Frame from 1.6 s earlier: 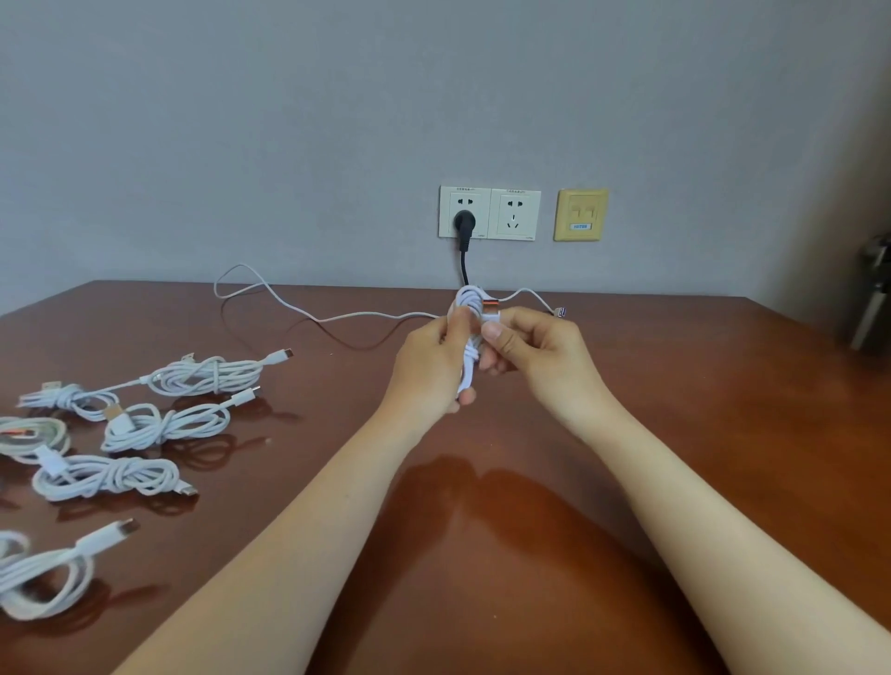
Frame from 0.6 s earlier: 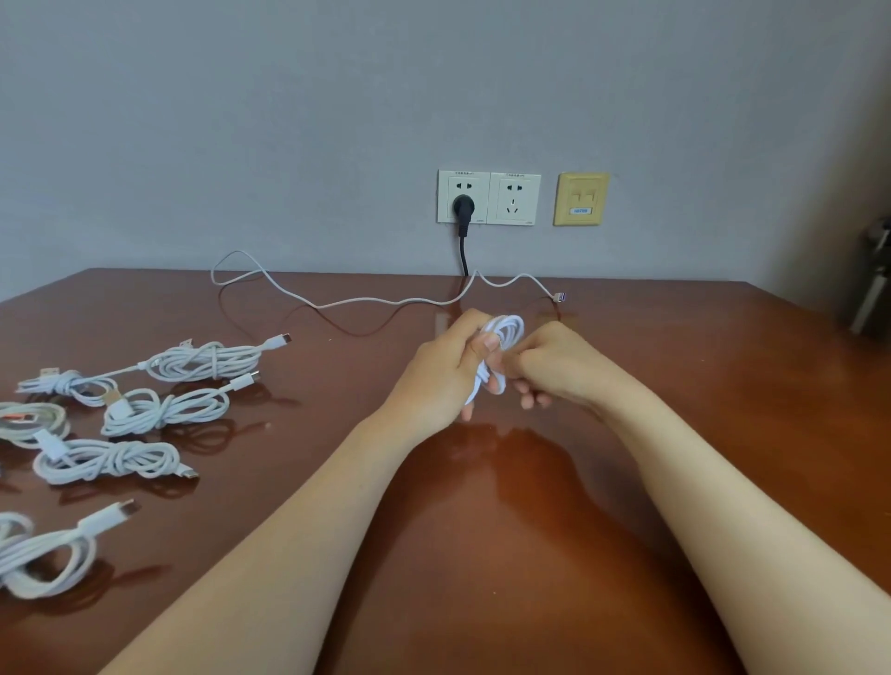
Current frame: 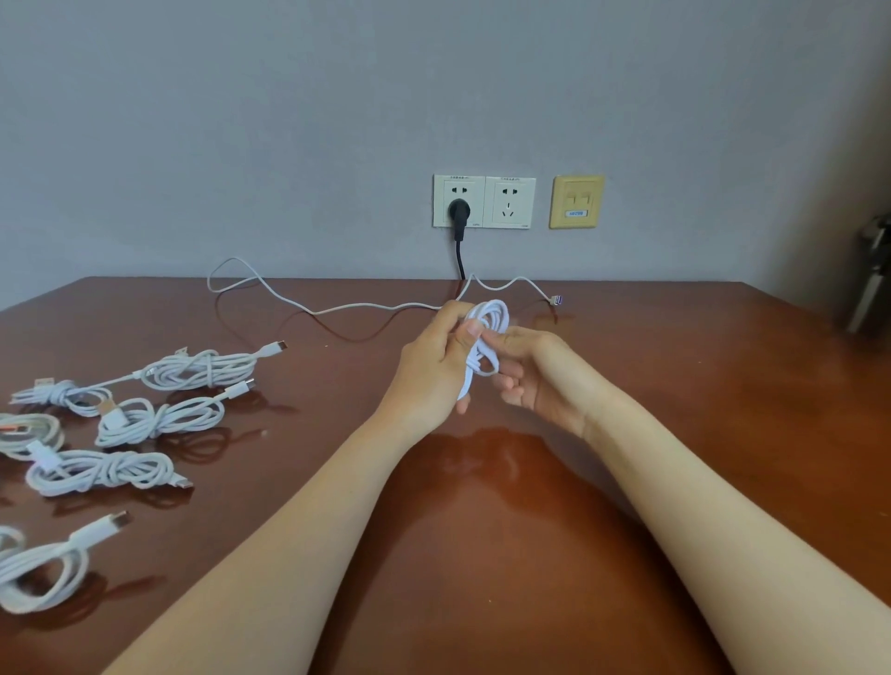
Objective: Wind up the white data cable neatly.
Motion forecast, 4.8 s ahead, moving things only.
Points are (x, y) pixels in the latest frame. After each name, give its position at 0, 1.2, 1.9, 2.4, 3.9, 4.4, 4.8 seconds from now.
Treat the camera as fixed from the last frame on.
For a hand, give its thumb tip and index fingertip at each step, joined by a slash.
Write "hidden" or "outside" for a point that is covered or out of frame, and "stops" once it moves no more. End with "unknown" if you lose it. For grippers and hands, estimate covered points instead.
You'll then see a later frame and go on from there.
white data cable: (480, 348) (463, 351) (436, 366) (370, 371) (328, 375) stops
white data cable: (347, 305) (347, 305) (347, 305) (347, 305) (432, 325) (477, 284) (493, 247)
left hand: (476, 312)/(494, 326) (457, 320)/(472, 325) (414, 375)/(438, 338) (378, 382)/(390, 347) (383, 333)/(405, 331) (431, 354)/(452, 326) (425, 330)/(439, 286)
right hand: (473, 332)/(473, 342) (478, 312)/(458, 335) (442, 390)/(457, 358) (403, 387)/(402, 373) (488, 336)/(487, 338) (548, 317)/(536, 322) (544, 302)/(543, 305)

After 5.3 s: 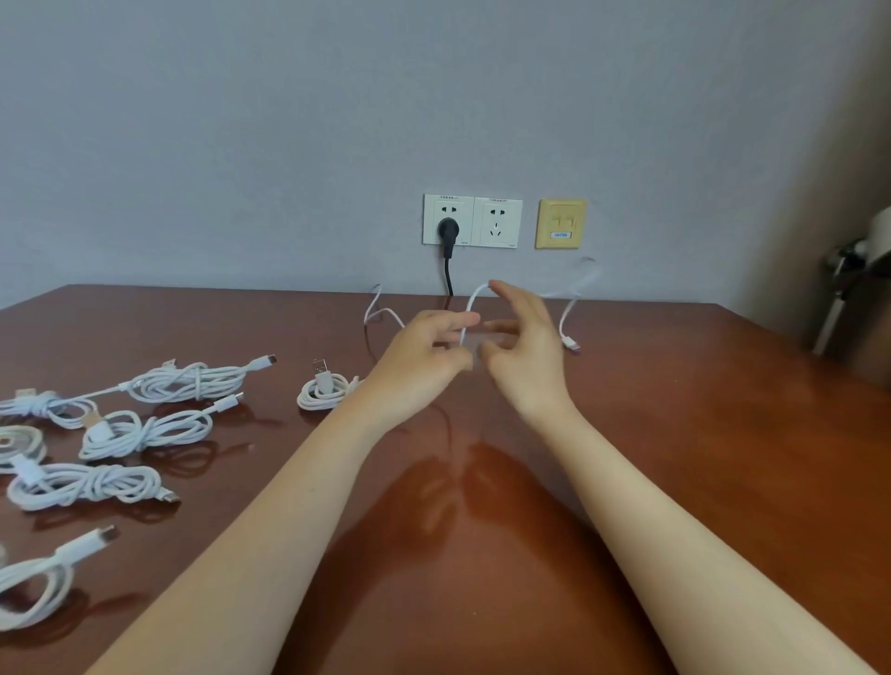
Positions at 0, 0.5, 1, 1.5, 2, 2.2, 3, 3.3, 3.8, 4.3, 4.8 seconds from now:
white data cable: (473, 295) (451, 387) (460, 382) (477, 401) (503, 312) (519, 302) (537, 280) (512, 313) (463, 392) (430, 415) (432, 371)
left hand: (466, 353)/(487, 313) (436, 362)/(470, 329) (413, 355)/(426, 358) (462, 384)/(492, 392) (412, 352)/(435, 327) (423, 355)/(432, 317) (409, 299)/(430, 243) (381, 265)/(391, 252) (375, 264)/(409, 276) (348, 265)/(376, 276) (408, 305)/(436, 337)
right hand: (495, 339)/(490, 277) (460, 343)/(439, 338) (515, 310)/(488, 287) (481, 348)/(465, 371) (512, 316)/(480, 309) (518, 304)/(495, 302) (544, 302)/(551, 328) (522, 326)/(522, 351) (469, 385)/(486, 404) (424, 419)/(488, 412) (435, 356)/(459, 376)

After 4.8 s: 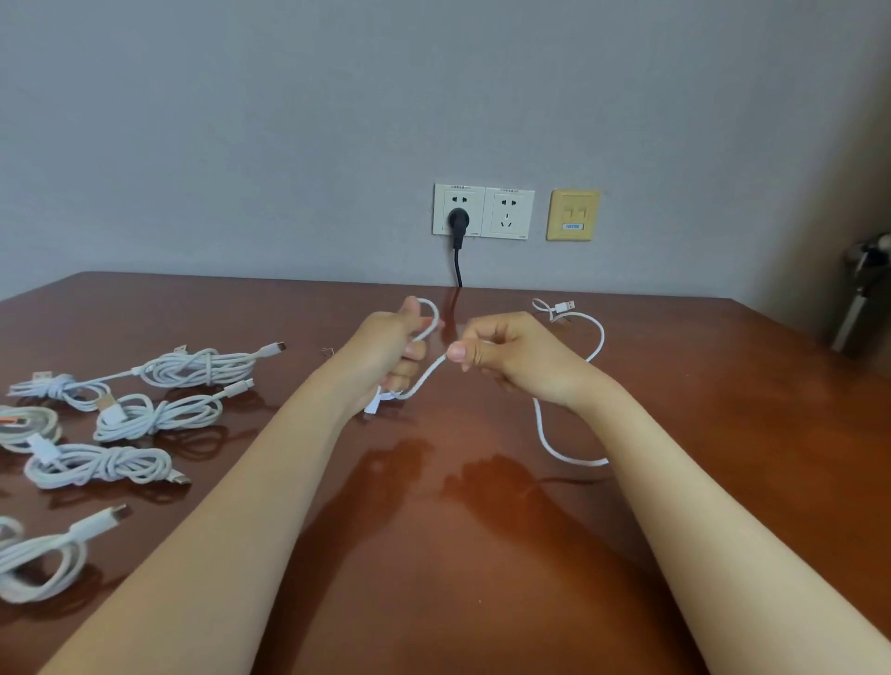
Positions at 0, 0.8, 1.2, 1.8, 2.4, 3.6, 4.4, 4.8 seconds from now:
white data cable: (440, 360) (462, 323) (439, 303) (428, 313) (389, 340) (445, 359) (427, 329) (418, 317)
left hand: (417, 294)/(445, 327) (464, 309)/(469, 342) (419, 286)/(432, 315) (439, 311)/(447, 339) (373, 274)/(386, 283) (456, 291)/(475, 379) (439, 301)/(452, 340) (434, 291)/(452, 320)
right hand: (444, 345)/(467, 365) (474, 295)/(484, 315) (463, 324)/(461, 332) (449, 334)/(447, 352) (419, 355)/(456, 376) (413, 393)/(469, 334) (485, 336)/(484, 339) (463, 334)/(460, 349)

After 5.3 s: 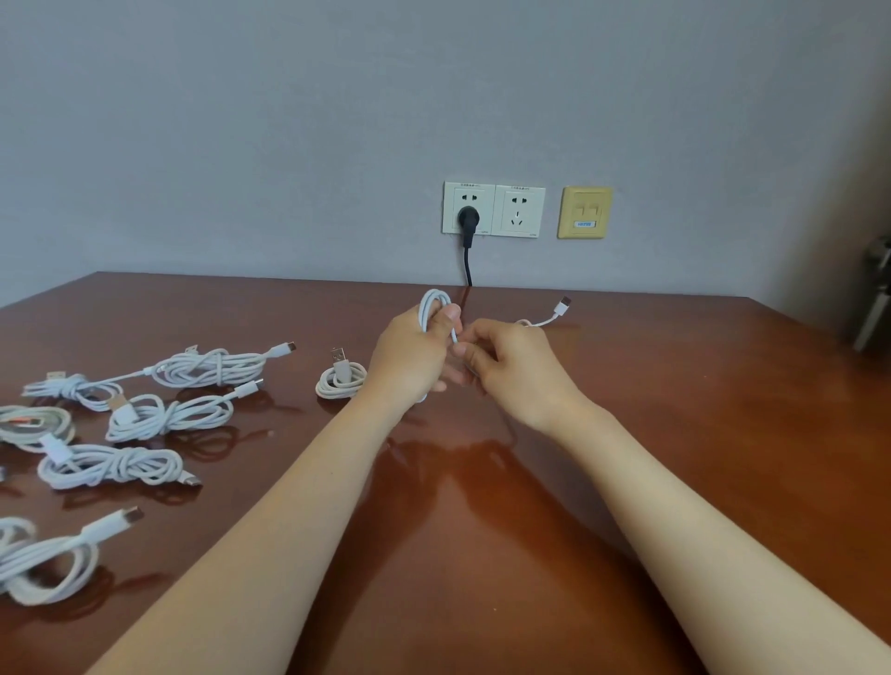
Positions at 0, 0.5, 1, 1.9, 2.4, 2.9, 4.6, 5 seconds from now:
white data cable: (436, 319) (420, 335) (390, 350) (412, 372) (448, 388) (449, 374) (450, 406) (466, 388)
left hand: (449, 300)/(457, 330) (405, 269)/(430, 294) (381, 258)/(403, 299) (431, 280)/(459, 342) (510, 330)/(485, 385) (478, 324)/(478, 373) unknown
right hand: (457, 342)/(458, 361) (438, 354)/(444, 368) (448, 369)/(458, 383) (424, 363)/(424, 364) (463, 358)/(488, 342) (498, 315)/(484, 332) (459, 326)/(474, 382) (476, 308)/(516, 354)

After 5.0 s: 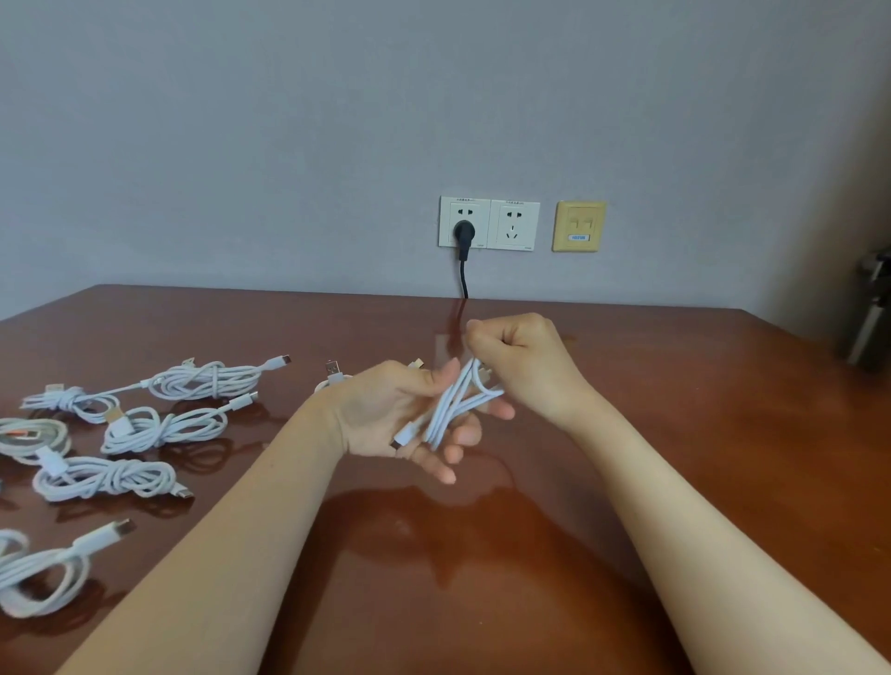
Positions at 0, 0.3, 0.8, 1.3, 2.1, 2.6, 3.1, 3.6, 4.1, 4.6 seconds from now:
white data cable: (455, 401) (464, 392) (500, 375) (510, 374) (423, 319) (428, 335) (433, 349) (457, 395) (491, 404) (485, 367)
left hand: (485, 373)/(515, 428) (491, 375)/(498, 398) (501, 369)/(507, 392) (510, 374)/(523, 398) (425, 312)/(426, 333) (435, 322)/(440, 334) (438, 350)/(430, 349) (458, 384)/(443, 388) (488, 403)/(471, 404) (483, 368)/(473, 371)
right hand: (466, 323)/(505, 367) (486, 319)/(502, 374) (529, 300)/(560, 351) (500, 324)/(499, 342) (457, 384)/(452, 356) (484, 406)/(459, 365) (464, 354)/(457, 352) (454, 373)/(466, 380) (470, 373)/(494, 375) (486, 387)/(475, 398)

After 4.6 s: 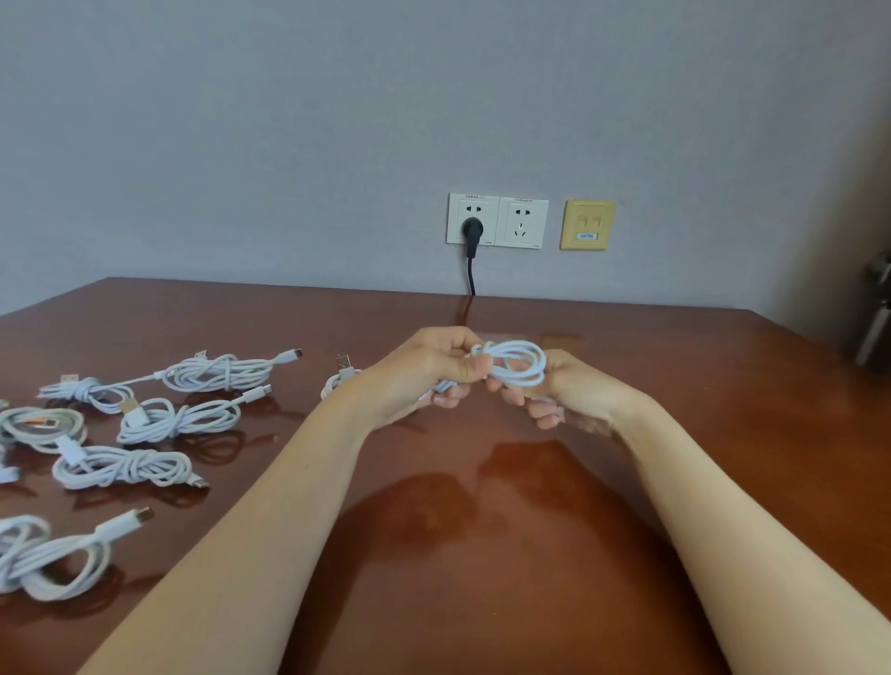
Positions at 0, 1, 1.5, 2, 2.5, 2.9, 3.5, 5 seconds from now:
white data cable: (497, 363) (440, 340) (471, 367) (504, 374) (479, 334) (478, 337) (490, 359) (452, 343)
left hand: (496, 364)/(486, 367) (452, 346)/(436, 343) (464, 358)/(455, 364) (498, 370)/(493, 365) (489, 340)/(473, 334) (491, 347)/(476, 341) (480, 287)/(501, 324) (447, 311)/(452, 328)
right hand: (497, 383)/(487, 394) (453, 342)/(450, 377) (472, 342)/(471, 371) (478, 337)/(479, 348) (462, 304)/(460, 347) (467, 314)/(458, 334) (470, 330)/(461, 338) (449, 350)/(445, 346)

